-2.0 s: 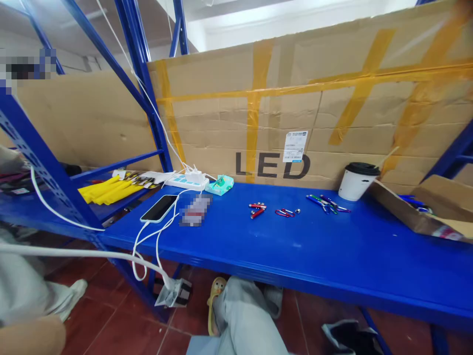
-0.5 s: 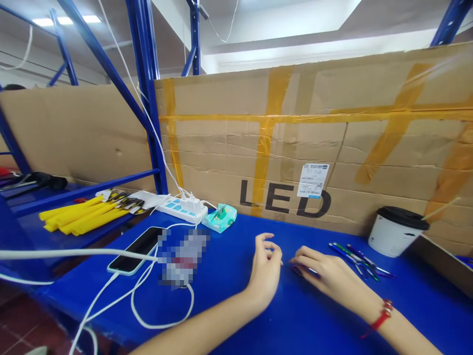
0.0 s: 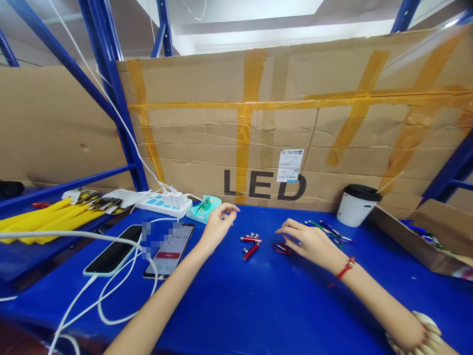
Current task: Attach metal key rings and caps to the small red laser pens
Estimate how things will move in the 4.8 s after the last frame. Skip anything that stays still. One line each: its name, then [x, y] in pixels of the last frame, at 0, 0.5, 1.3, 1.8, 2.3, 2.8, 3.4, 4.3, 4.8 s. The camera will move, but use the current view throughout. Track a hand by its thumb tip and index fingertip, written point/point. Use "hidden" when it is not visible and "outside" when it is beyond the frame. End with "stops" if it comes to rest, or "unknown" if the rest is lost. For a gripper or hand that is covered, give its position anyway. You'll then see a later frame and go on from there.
small red laser pen: [251, 251] [255, 252] [243, 225] [238, 225] [242, 226] [247, 235] [245, 237] [252, 248] [251, 247]
small silver cap: hidden hidden [243, 253] [243, 253] [243, 253] [250, 256] [257, 259] [263, 245] [258, 245]
left hand: [237, 213]/[238, 212] [260, 255]/[254, 251] [246, 218]/[244, 221] [243, 217]/[241, 224] [250, 220]/[242, 225] [253, 227]/[255, 226] [253, 227]/[251, 230] [259, 250]/[268, 256] [261, 248]/[268, 253]
right hand: [286, 236]/[277, 235] [284, 238]/[276, 236] [262, 255]/[252, 245] [250, 267]/[241, 255] [253, 266]/[252, 266] [257, 266]/[256, 264] [255, 265]/[257, 261] [266, 246]/[261, 246] [264, 247]/[258, 247]

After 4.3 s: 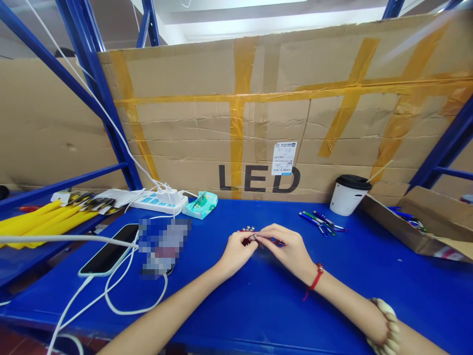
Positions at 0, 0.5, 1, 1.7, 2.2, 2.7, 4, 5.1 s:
small red laser pen: [248, 241] [247, 240] [247, 243] [248, 243] [245, 236] [233, 223] [241, 232] [240, 231]
small silver cap: [253, 237] [250, 237] [250, 240] [250, 241] [248, 232] [228, 219] hidden hidden
left hand: [255, 242]/[264, 248] [256, 241]/[263, 245] [254, 243]/[262, 246] [254, 244]/[256, 250] [251, 237]/[256, 242] [234, 224]/[241, 225] [245, 235]/[256, 236] [243, 234]/[253, 236]
right hand: [261, 238]/[256, 238] [259, 239]/[254, 239] [258, 242]/[253, 244] [259, 241]/[253, 243] [259, 237]/[254, 232] [252, 245]/[244, 230] [262, 235]/[260, 236] [262, 236]/[259, 238]

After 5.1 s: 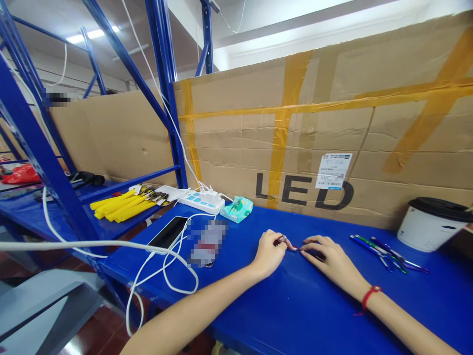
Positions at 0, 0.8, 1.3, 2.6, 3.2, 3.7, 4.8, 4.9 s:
small red laser pen: [279, 241] [276, 236] [276, 239] [295, 247] [296, 249] [294, 249] [277, 235] [273, 232]
left hand: [282, 245]/[294, 249] [282, 234]/[290, 237] [285, 230]/[288, 247] [301, 248]/[305, 252] [300, 249]/[307, 254] [299, 251]/[304, 253] [284, 232]/[285, 238] [278, 227]/[280, 237]
right hand: [303, 252]/[299, 253] [302, 252]/[299, 254] [300, 257]/[298, 260] [314, 247]/[307, 245] [311, 253]/[305, 253] [307, 252]/[300, 252] [315, 245]/[305, 237] [316, 247]/[307, 240]

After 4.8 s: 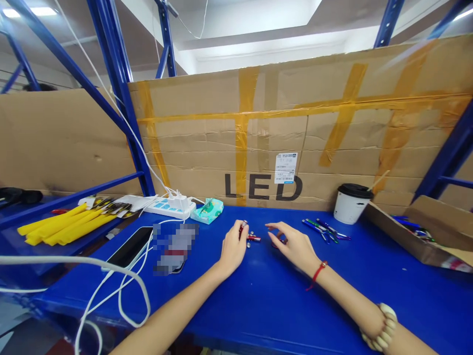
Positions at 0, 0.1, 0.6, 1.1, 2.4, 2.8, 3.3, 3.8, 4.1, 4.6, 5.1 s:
small red laser pen: [241, 230] [237, 228] [241, 230] [244, 236] [250, 239] [249, 240] [249, 237] [250, 234] [254, 237] [254, 242] [248, 235]
left hand: [247, 226]/[248, 231] [241, 222]/[244, 231] [249, 236]/[242, 233] [249, 245]/[245, 238] [257, 248]/[254, 240] [257, 249]/[254, 240] [257, 238]/[250, 241] [254, 232]/[254, 241] [259, 235]/[260, 243] [263, 242]/[262, 246] [255, 230]/[256, 237]
right hand: [272, 233]/[265, 228] [273, 234]/[267, 230] [272, 237]/[264, 235] [271, 238]/[264, 235] [262, 247]/[259, 238] [266, 242]/[262, 241] [266, 243]/[265, 244] [266, 237]/[265, 239] [265, 237]/[260, 236] [263, 240]/[260, 242] [261, 245]/[261, 246]

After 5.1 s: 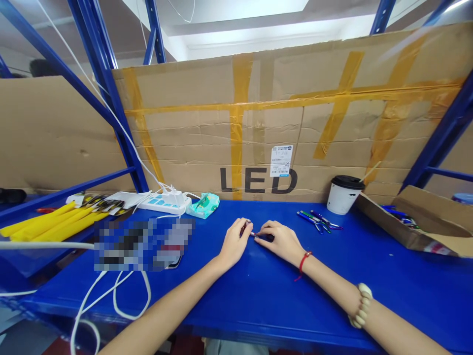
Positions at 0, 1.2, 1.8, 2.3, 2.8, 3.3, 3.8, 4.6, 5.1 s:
small red laser pen: [244, 229] [256, 242] [255, 242] [253, 235] [241, 226] [231, 222] [235, 225] [245, 229] [243, 230]
red carabiner key ring: hidden hidden hidden hidden [275, 237] [275, 237] [274, 236] [262, 242] [259, 240]
silver end cap with ring: hidden [264, 241] [260, 241] [258, 233] [247, 218] [230, 215] [236, 217] [245, 223] [244, 224]
left hand: [251, 224]/[252, 230] [262, 243]/[267, 243] [259, 244]/[263, 244] [259, 236]/[263, 235] [248, 222]/[250, 226] [239, 226]/[236, 224] [242, 227]/[241, 228] [259, 226]/[249, 233] [255, 229]/[245, 235]
right hand: [257, 238]/[257, 239] [264, 243]/[266, 242] [258, 244]/[263, 247] [260, 234]/[264, 236] [286, 219]/[285, 219] [279, 225]/[277, 225] [272, 238]/[274, 241] [259, 236]/[256, 237] [259, 243]/[255, 245]

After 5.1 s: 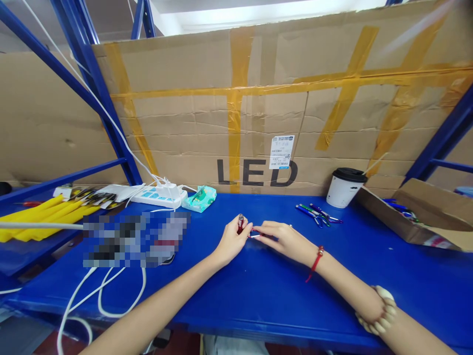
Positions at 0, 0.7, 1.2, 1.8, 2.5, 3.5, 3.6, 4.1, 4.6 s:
small red laser pen: [240, 225] [243, 225] [253, 226] [248, 229] [295, 208] [298, 213] stops
small red laser pen: [241, 226] [241, 226] [241, 226] [241, 226] [241, 226] [235, 234] [233, 230] [218, 227] [230, 239]
red carabiner key ring: [256, 235] [265, 230] [261, 222] [258, 221] hidden hidden hidden hidden hidden
silver end cap with ring: [241, 218] [246, 218] [256, 223] [257, 225] hidden hidden hidden hidden hidden
left hand: [253, 223]/[242, 230] [255, 222]/[248, 228] [259, 228]/[257, 239] [258, 229]/[256, 227] [243, 221]/[242, 217] [247, 229]/[246, 227] [247, 226]/[247, 225] [245, 221]/[245, 220] [262, 236]/[256, 231]
right hand: [257, 238]/[253, 239] [260, 231]/[260, 238] [262, 226]/[257, 222] [263, 225]/[251, 213] [300, 207]/[296, 206] [269, 221]/[263, 220] [268, 222]/[261, 219] [245, 221]/[247, 223] [252, 226]/[248, 226]

